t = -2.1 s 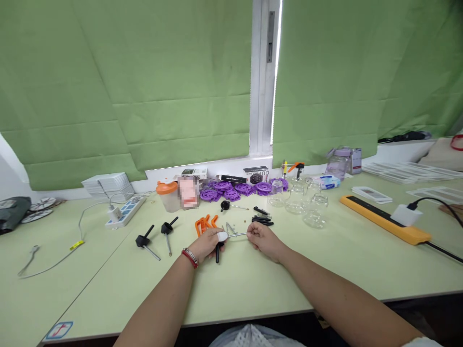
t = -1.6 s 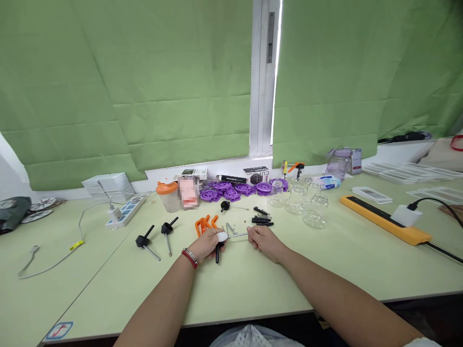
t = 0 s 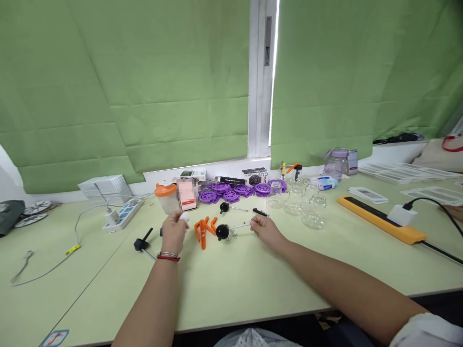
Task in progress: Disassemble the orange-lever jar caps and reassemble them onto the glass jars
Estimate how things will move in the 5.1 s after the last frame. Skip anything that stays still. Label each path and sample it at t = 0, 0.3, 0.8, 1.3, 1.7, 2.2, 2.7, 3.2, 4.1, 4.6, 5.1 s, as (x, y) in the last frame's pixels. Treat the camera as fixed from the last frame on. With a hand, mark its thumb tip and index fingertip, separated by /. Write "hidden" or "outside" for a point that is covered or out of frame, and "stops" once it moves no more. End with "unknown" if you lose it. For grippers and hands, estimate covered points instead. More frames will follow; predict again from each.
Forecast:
black pump head with metal rod: (223, 231) (231, 197) (229, 202) stops
black pump head with metal rod: (140, 245) (141, 240) (143, 234) (159, 217) (199, 216) (217, 227) (216, 238) (217, 243) stops
left hand: (186, 216)/(186, 216) (154, 232)/(144, 228) (151, 234)/(148, 231) (164, 212)/(164, 208) (203, 216)/(203, 207) (222, 229)/(222, 223) (225, 241)/(223, 240) (226, 245)/(229, 244) stops
right hand: (250, 221)/(252, 227) (255, 194)/(253, 199) (250, 201)/(250, 204) (245, 203)/(245, 205) (217, 232)/(217, 240) (240, 223)/(239, 229) (246, 222)/(248, 226) (247, 223)/(247, 229) (246, 233)/(249, 235) stops

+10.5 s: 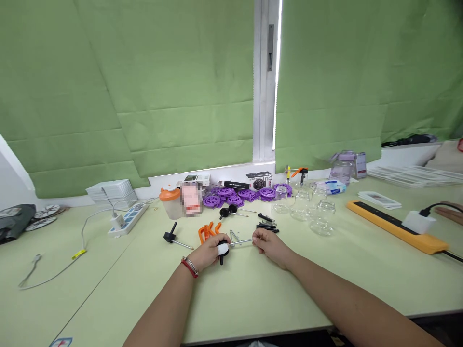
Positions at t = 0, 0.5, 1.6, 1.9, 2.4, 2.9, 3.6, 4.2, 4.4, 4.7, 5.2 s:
black pump head with metal rod: (223, 249) (223, 248) (227, 227) (237, 202) (234, 207) stops
black plastic nozzle tube: (271, 230) (271, 230) (271, 230) (271, 230) (271, 230) (271, 230) (271, 230) (274, 228) (275, 230) (275, 236) (271, 243)
black plastic nozzle tube: hidden hidden hidden hidden hidden hidden (263, 227) (263, 227) (263, 227) (258, 235) (251, 242)
black plastic nozzle tube: hidden hidden hidden hidden hidden hidden (265, 224) (265, 224) (265, 224) (262, 232) (258, 237)
left hand: (231, 246)/(232, 246) (230, 246)/(232, 246) (225, 236)/(224, 226) (197, 222)/(193, 219) (175, 233)/(169, 226) (176, 233)/(168, 228) (175, 230)/(165, 234) (196, 219)/(184, 214) (212, 223)/(204, 213) (222, 228)/(218, 217) (233, 240)/(235, 228)
right hand: (252, 239)/(255, 242) (253, 239)/(255, 243) (254, 224)/(251, 228) (259, 208)/(256, 209) (254, 212)/(251, 212) (252, 213)/(251, 213) (269, 217)/(265, 218) (271, 233)/(265, 231) (271, 236)/(265, 234) (269, 245)/(263, 243) (265, 253)/(260, 252)

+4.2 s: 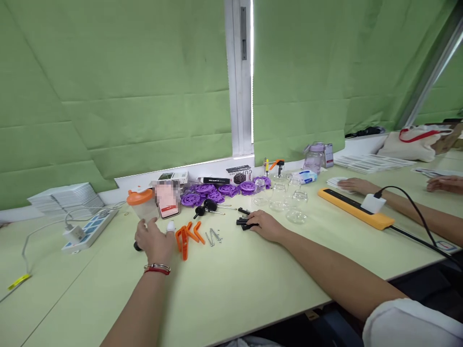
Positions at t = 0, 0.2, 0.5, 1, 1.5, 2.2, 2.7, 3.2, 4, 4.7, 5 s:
black plastic nozzle tube: (249, 227) (249, 229) (247, 238) (242, 246) (226, 247) (217, 249) stops
black plastic nozzle tube: (242, 223) (242, 223) (238, 232) (231, 240) stops
black plastic nozzle tube: (245, 220) (245, 220) (241, 229) (236, 236) stops
left hand: (171, 223)/(157, 219) (188, 225)/(179, 215) (199, 230)/(195, 218) (212, 241)/(213, 228) (229, 253)/(233, 244) (220, 251)/(220, 251) stops
right hand: (251, 228)/(245, 226) (251, 231)/(245, 229) (249, 241)/(243, 239) (245, 250)/(240, 249) (231, 253)/(230, 250) (241, 215)/(240, 217) (240, 215)/(238, 220) (221, 242)/(217, 246) (249, 207)/(244, 206) (258, 210)/(251, 199) (236, 221)/(228, 208)

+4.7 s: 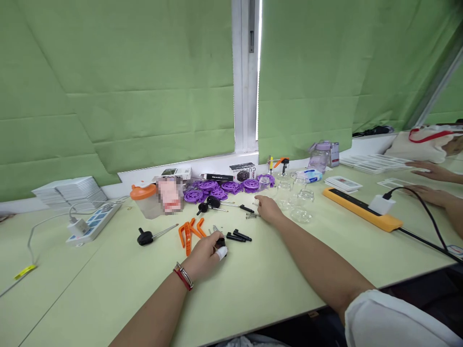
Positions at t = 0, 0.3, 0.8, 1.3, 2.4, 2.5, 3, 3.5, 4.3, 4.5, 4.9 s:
black plastic nozzle tube: (221, 244) (220, 243) (219, 245) (221, 250) (207, 279) stops
black plastic nozzle tube: (236, 238) (236, 238) (236, 238) (236, 238) (236, 238) (236, 238) (236, 238) (231, 238) (223, 247) stops
small metal spring: (251, 216) (251, 216) (251, 216) (251, 216) (249, 217) (249, 217) (250, 216) (251, 215) (246, 226) stops
left hand: (225, 249)/(225, 246) (225, 249)/(226, 245) (225, 249)/(225, 246) (226, 250)/(225, 247) (206, 233)/(205, 238) (208, 235)/(207, 239) (211, 238)/(210, 242) (213, 240)/(214, 238) (230, 249)/(228, 248) stops
right hand: (261, 207)/(254, 197) (240, 218)/(232, 205) (225, 239)/(213, 231) (221, 244)/(219, 244) (248, 215)/(246, 216) (254, 217)/(251, 216) (246, 222)/(246, 222) (234, 242)/(236, 242) (247, 230)/(242, 224) (245, 228)/(240, 225) (254, 236)/(250, 234)

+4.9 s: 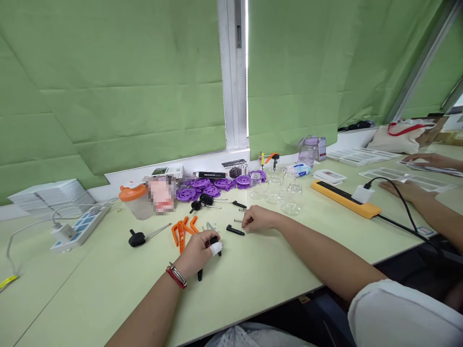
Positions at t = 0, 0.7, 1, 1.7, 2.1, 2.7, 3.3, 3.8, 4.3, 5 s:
black plastic nozzle tube: (216, 243) (217, 244) (217, 242) (216, 244) (216, 243) (216, 244) (215, 242) (215, 244) (219, 256) (208, 263)
left hand: (222, 244)/(221, 244) (224, 247)/(225, 248) (224, 248)/(225, 247) (224, 247)/(222, 251) (224, 247)/(223, 251) (225, 248)/(224, 251) (224, 249)/(222, 251) (224, 251)/(223, 251) (212, 244)/(211, 237) (206, 237)/(208, 236)
right hand: (247, 231)/(242, 229) (235, 227)/(233, 229) (220, 239)/(216, 242) (253, 210)/(249, 206) (257, 210)/(249, 209) (231, 228)/(218, 216) (222, 241)/(211, 230) (222, 244)/(214, 249) (214, 245)/(215, 245) (231, 217)/(228, 219)

